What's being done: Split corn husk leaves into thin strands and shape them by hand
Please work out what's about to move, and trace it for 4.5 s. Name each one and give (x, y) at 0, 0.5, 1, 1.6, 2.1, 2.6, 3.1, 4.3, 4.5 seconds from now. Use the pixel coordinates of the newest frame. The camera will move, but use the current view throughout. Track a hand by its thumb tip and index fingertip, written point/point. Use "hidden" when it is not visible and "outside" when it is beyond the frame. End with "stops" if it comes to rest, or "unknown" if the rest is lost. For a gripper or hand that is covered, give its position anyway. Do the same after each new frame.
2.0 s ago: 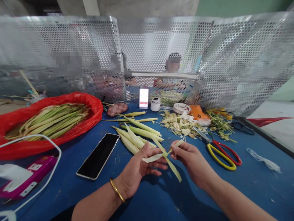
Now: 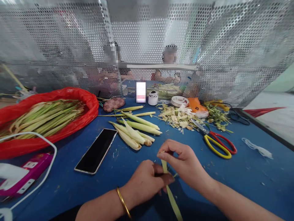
pale green corn husk strips: (166, 178) (166, 175) (155, 153) (153, 148) (152, 154) (156, 151) (158, 153) (155, 150) (159, 154)
left hand: (174, 178)/(167, 190) (175, 169)/(166, 185) (162, 150)/(162, 161) (158, 147)/(161, 150) (163, 154)/(163, 151) (161, 153)/(160, 147) (161, 154)/(165, 151) (160, 155)/(159, 152) (161, 157)/(166, 158)
right hand: (160, 152)/(162, 159) (163, 147)/(164, 153) (162, 160)/(154, 162) (160, 173)/(149, 167) (161, 156)/(158, 160) (155, 176)/(147, 167) (158, 151)/(161, 158) (164, 154)/(157, 157) (166, 150)/(162, 156)

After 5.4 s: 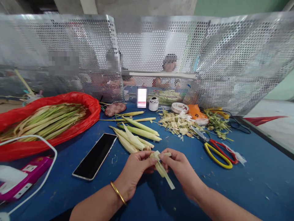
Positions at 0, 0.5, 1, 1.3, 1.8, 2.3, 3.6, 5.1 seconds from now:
pale green corn husk strips: (158, 160) (153, 154) (153, 154) (154, 156) (156, 155) (156, 157) (156, 157) (166, 186)
left hand: (160, 158)/(160, 156) (155, 153)/(154, 152) (154, 153)/(151, 153) (157, 155)/(155, 156) (159, 156)/(157, 154) (159, 157)/(158, 156) (157, 161)/(159, 156) (172, 179)/(163, 190)
right hand: (158, 153)/(163, 163) (164, 151)/(162, 143) (166, 159)/(157, 159) (165, 158)/(157, 162) (161, 152)/(161, 156) (159, 154)/(162, 163) (159, 155)/(160, 152) (156, 160)/(158, 165)

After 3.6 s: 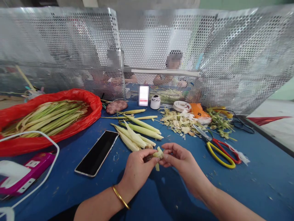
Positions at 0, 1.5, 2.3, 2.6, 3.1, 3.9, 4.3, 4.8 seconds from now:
pale green corn husk strips: (158, 155) (168, 184) (159, 164) (160, 163) (151, 152) (155, 152) (154, 151) (152, 150)
left hand: (160, 159)/(161, 154) (175, 177)/(165, 188) (165, 159)/(163, 170) (162, 159)/(164, 167) (153, 144)/(158, 148) (161, 151)/(160, 151) (161, 158)/(159, 155) (156, 151)/(154, 145)
right hand: (161, 153)/(162, 150) (158, 158)/(160, 163) (162, 152)/(162, 154) (166, 148)/(167, 155) (146, 167)/(146, 173) (154, 163)/(156, 177) (154, 161)/(154, 174) (152, 166)/(155, 179)

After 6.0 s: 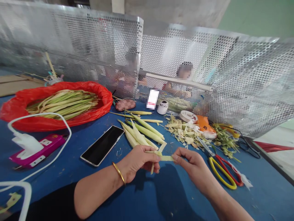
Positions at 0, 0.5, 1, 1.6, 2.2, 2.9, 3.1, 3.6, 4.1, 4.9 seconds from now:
pale green corn husk strips: (159, 156) (164, 167) (164, 179) (160, 161) (162, 166) (159, 151) (158, 152) (156, 152) (157, 149) (160, 158)
left hand: (164, 158)/(159, 157) (171, 172)/(165, 171) (175, 174)/(166, 187) (164, 153)/(164, 163) (170, 164)/(168, 171) (167, 156)/(166, 154) (166, 155)/(164, 156) (163, 153)/(162, 152) (161, 151)/(161, 150) (167, 157)/(156, 164)
right hand: (172, 153)/(178, 164) (169, 157)/(167, 159) (162, 160)/(166, 166) (172, 148)/(164, 151) (171, 152)/(170, 153) (157, 164)/(157, 174) (157, 167)/(160, 180) (154, 174)/(161, 186) (169, 159)/(168, 160) (166, 165)/(173, 178)

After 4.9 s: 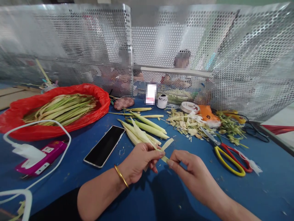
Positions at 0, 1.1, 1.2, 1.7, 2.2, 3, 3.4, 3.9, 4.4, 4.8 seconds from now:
pale green corn husk strips: (162, 153) (168, 177) (167, 177) (171, 182) (164, 161) (165, 167) (166, 166) (163, 154) (165, 158) (168, 164)
left hand: (169, 152)/(158, 160) (177, 168)/(167, 180) (175, 172)/(169, 182) (177, 181)/(182, 189) (167, 151)/(171, 157) (173, 166)/(171, 174) (174, 162)/(170, 172) (169, 153)/(165, 160) (168, 151)/(166, 162) (174, 160)/(173, 168)
right hand: (169, 160)/(177, 172) (164, 156)/(169, 165) (165, 156)/(170, 165) (167, 156)/(172, 165) (175, 142)/(170, 150) (170, 152)/(173, 160) (170, 149)/(171, 157) (166, 156)/(171, 169) (169, 149)/(169, 156) (169, 151)/(171, 161)

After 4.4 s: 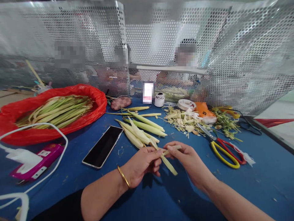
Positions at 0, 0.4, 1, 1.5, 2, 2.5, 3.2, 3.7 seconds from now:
pale green corn husk strips: (164, 155) (166, 161) (168, 171) (170, 176) (158, 147) (159, 149) (159, 142) (160, 149)
left hand: (166, 148)/(164, 160) (171, 157)/(172, 165) (175, 167)/(169, 181) (177, 173)/(176, 186) (157, 137)/(164, 146) (162, 148)/(162, 150) (162, 145)/(160, 139) (163, 151)/(160, 144)
right hand: (167, 146)/(167, 154) (167, 148)/(169, 158) (164, 153)/(170, 161) (163, 152)/(165, 160) (168, 149)/(168, 153) (165, 155)/(169, 166) (163, 156)/(161, 158) (157, 161)/(163, 175)

